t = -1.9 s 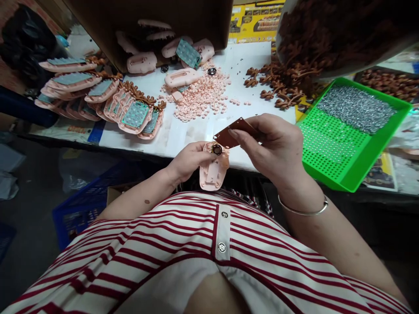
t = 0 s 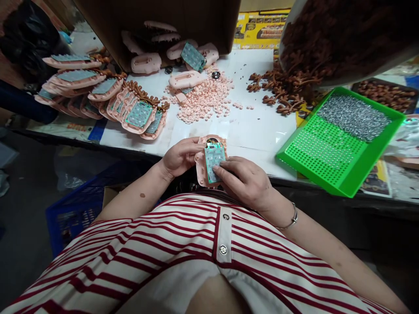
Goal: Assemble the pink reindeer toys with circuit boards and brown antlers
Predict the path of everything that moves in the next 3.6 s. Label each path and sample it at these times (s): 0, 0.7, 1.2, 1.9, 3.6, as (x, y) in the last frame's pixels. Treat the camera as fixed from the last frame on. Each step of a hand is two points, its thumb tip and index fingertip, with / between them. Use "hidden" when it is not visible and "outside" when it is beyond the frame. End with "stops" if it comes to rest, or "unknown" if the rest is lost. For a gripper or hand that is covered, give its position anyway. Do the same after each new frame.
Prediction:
pink toy shell: (209, 163) (209, 163) (212, 160) (223, 144) (279, 166)
green and brown circuit board: (215, 163) (211, 164) (213, 161) (223, 144) (278, 168)
left hand: (211, 149)/(220, 144) (220, 152)/(222, 147) (221, 155)/(225, 143) (236, 144)/(233, 134) (297, 174)/(296, 167)
right hand: (220, 177)/(211, 171) (203, 184)/(211, 147) (202, 179)/(214, 144) (232, 151)/(240, 126) outside

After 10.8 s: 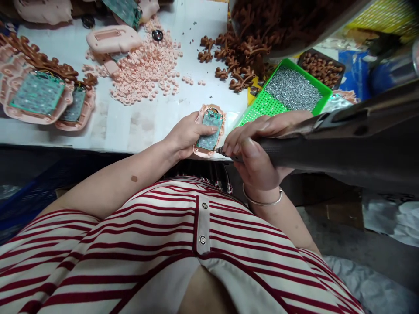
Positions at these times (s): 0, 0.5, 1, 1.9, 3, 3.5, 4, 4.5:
pink toy shell: (209, 131) (200, 135) (151, 125) (144, 120) (152, 129) (155, 131) stops
green and brown circuit board: (209, 132) (200, 136) (151, 126) (144, 121) (152, 130) (155, 132) stops
brown antlers: hidden hidden hidden (173, 110) (174, 91) (168, 101) (164, 101) (169, 106)
left hand: (221, 132)/(220, 120) (211, 135)/(211, 125) (158, 121)/(163, 111) (148, 115)/(156, 102) (161, 126)/(172, 115) (162, 130)/(172, 120) (164, 136)/(173, 124) (163, 137)/(171, 128)

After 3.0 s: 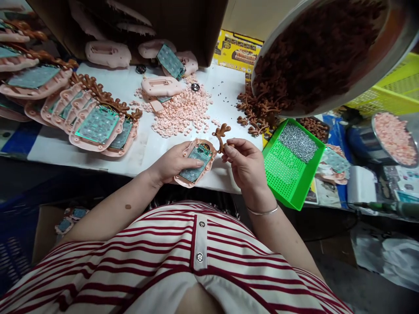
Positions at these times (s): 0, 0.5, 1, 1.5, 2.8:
brown antlers: (221, 137) (211, 141) (213, 144) (212, 146) (208, 136)
left hand: (210, 164)/(211, 152) (209, 168)/(209, 156) (209, 172)/(210, 159) (208, 173)/(209, 163) (201, 165)/(208, 155)
right hand: (224, 148)/(228, 143) (216, 151)/(219, 145) (209, 142)/(211, 136) (211, 145)/(208, 140) (204, 137)/(206, 139)

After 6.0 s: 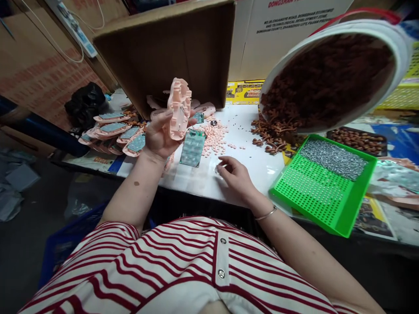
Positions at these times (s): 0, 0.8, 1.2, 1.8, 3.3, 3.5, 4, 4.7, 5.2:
pink toy shell: (179, 109) (189, 149) (194, 158) (225, 177) (224, 189) (223, 189) (222, 191) (205, 184) (208, 202)
green and brown circuit board: (192, 148) (200, 179) (201, 186) hidden hidden hidden hidden (230, 203) (242, 194)
small round black speaker: hidden hidden (238, 172) (234, 170) (233, 175) (232, 174) (230, 176) (204, 170) (211, 187)
left hand: (174, 108)/(189, 106) (192, 149)/(194, 142) (192, 158)/(201, 152) (223, 178)/(233, 168) (219, 193)/(236, 174) (218, 196)/(235, 174) (217, 200)/(236, 177) (213, 176)/(213, 170) (218, 190)/(221, 189)

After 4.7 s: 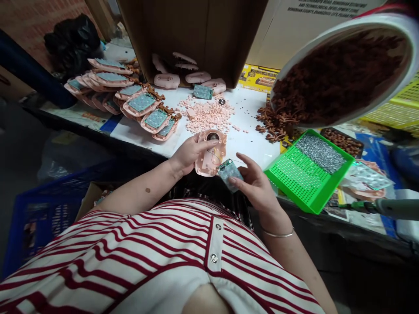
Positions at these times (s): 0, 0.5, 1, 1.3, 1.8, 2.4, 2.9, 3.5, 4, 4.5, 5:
pink toy shell: (210, 153) (209, 171) (217, 177) (216, 176) (217, 178) (218, 180) (218, 182) (216, 181) (216, 182) (215, 177) (214, 169)
green and brown circuit board: (230, 174) (248, 163) (240, 151) (245, 154) (245, 153) (245, 155) (247, 156) (244, 156) (236, 158) (234, 167) (219, 172)
small round black speaker: (213, 138) (215, 157) (223, 165) (222, 164) (222, 165) (223, 167) (224, 169) (222, 168) (222, 171) (219, 163) (217, 154)
left hand: (223, 143)/(220, 141) (223, 160)/(224, 161) (237, 177)/(236, 168) (233, 170)/(230, 168) (228, 173)/(231, 171) (230, 177)/(230, 173) (230, 167)/(231, 174) (231, 175)/(228, 174) (227, 177)/(227, 173) (222, 172)/(224, 168) (224, 164)/(226, 159)
right hand: (229, 178)/(231, 156) (243, 164)/(241, 170) (239, 147)/(238, 165) (245, 151)/(242, 163) (244, 151)/(240, 162) (243, 152)/(242, 164) (247, 154)/(244, 168) (238, 155)/(242, 166) (232, 160)/(234, 156) (235, 172)/(229, 167) (224, 180)/(218, 179)

